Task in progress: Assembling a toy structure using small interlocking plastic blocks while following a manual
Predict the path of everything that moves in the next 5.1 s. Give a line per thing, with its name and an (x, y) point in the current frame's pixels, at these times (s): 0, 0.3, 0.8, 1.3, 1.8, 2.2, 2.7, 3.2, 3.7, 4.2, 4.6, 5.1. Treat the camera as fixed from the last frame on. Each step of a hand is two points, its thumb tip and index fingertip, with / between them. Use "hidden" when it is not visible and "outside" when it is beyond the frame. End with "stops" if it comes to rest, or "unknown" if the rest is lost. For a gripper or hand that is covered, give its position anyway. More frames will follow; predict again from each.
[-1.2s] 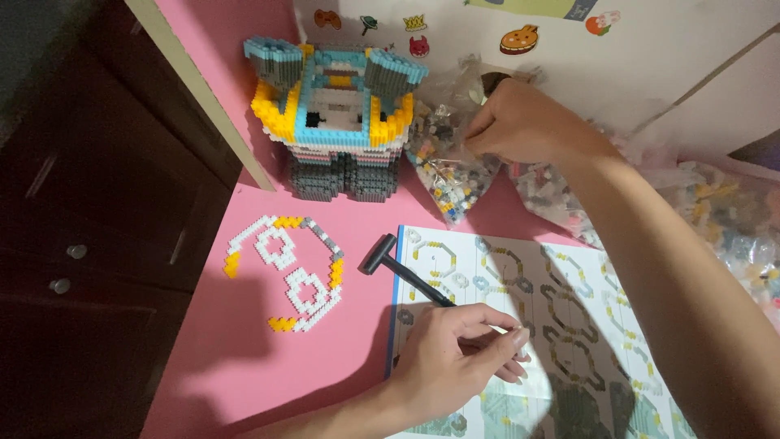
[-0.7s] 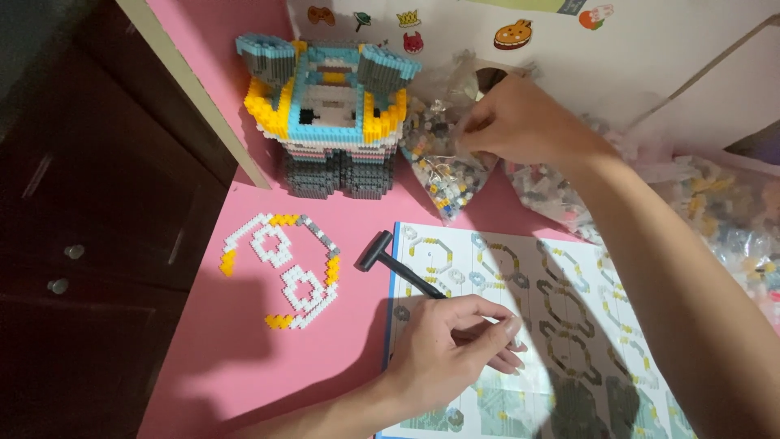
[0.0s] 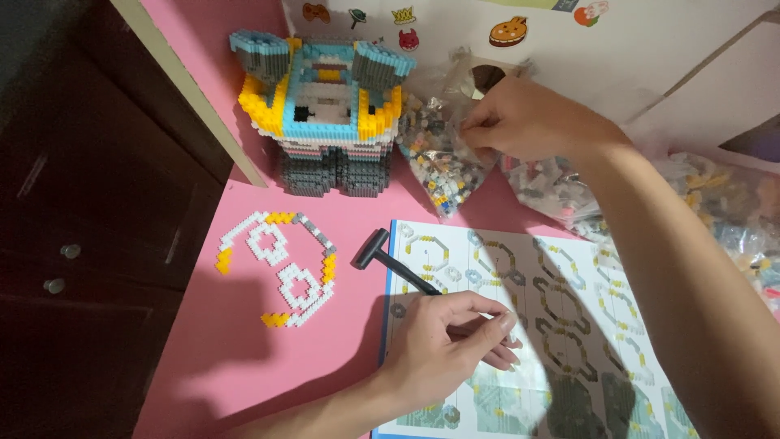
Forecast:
clear bag of tiny multicolored blocks: (441, 159) (440, 159) (437, 160) (442, 147) (449, 150) (449, 150) (444, 149) (442, 126) (454, 122) stops
short strip of joined white blocks: (512, 333) (511, 334) (515, 336) (516, 342) (513, 339) (513, 338) (512, 339) (511, 342) (508, 331) (505, 317) (492, 301) (479, 291)
tiny single white block: hidden hidden hidden hidden hidden hidden hidden hidden hidden (540, 262) (528, 279) (516, 298)
left hand: (513, 322)/(516, 325) (514, 323)/(516, 325) (513, 327)/(516, 328) (518, 332)/(517, 333) (515, 329)/(516, 328) (513, 326)/(517, 326) (511, 329)/(515, 328) (508, 332)/(515, 333) (507, 316)/(511, 320) (500, 304)/(508, 306) (486, 291)/(498, 282) (474, 280)/(483, 272)
right hand: (468, 136)/(490, 166) (468, 154)/(486, 175) (486, 199)/(472, 200) (478, 194)/(479, 209) (572, 117)/(578, 112) (456, 107)/(510, 125) (432, 141)/(492, 144) (445, 107)/(482, 93) (533, 176)/(480, 164) (539, 271)/(522, 267) (538, 272)/(513, 261) (519, 304)/(514, 301)

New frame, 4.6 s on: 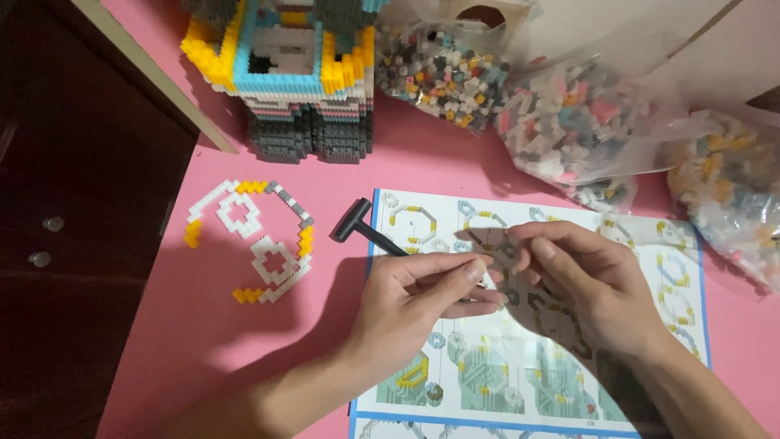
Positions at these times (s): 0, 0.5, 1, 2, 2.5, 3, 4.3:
short strip of joined white blocks: (483, 280) (468, 270) (476, 277) (489, 302) stops
tiny single white block: (525, 256) (511, 276) (513, 281) (531, 309) (521, 316) (518, 320) (524, 316)
left hand: (476, 270)/(491, 259) (462, 259)/(474, 249) (481, 280)/(483, 265) (491, 315)/(496, 306) (482, 296)/(493, 295) (482, 294)/(491, 295) (495, 318)/(487, 301)
right hand: (536, 249)/(509, 236) (514, 283)/(509, 279) (517, 285)/(514, 279) (537, 321)/(528, 306) (525, 325)/(523, 316) (524, 330)/(520, 318) (525, 322)/(526, 318)

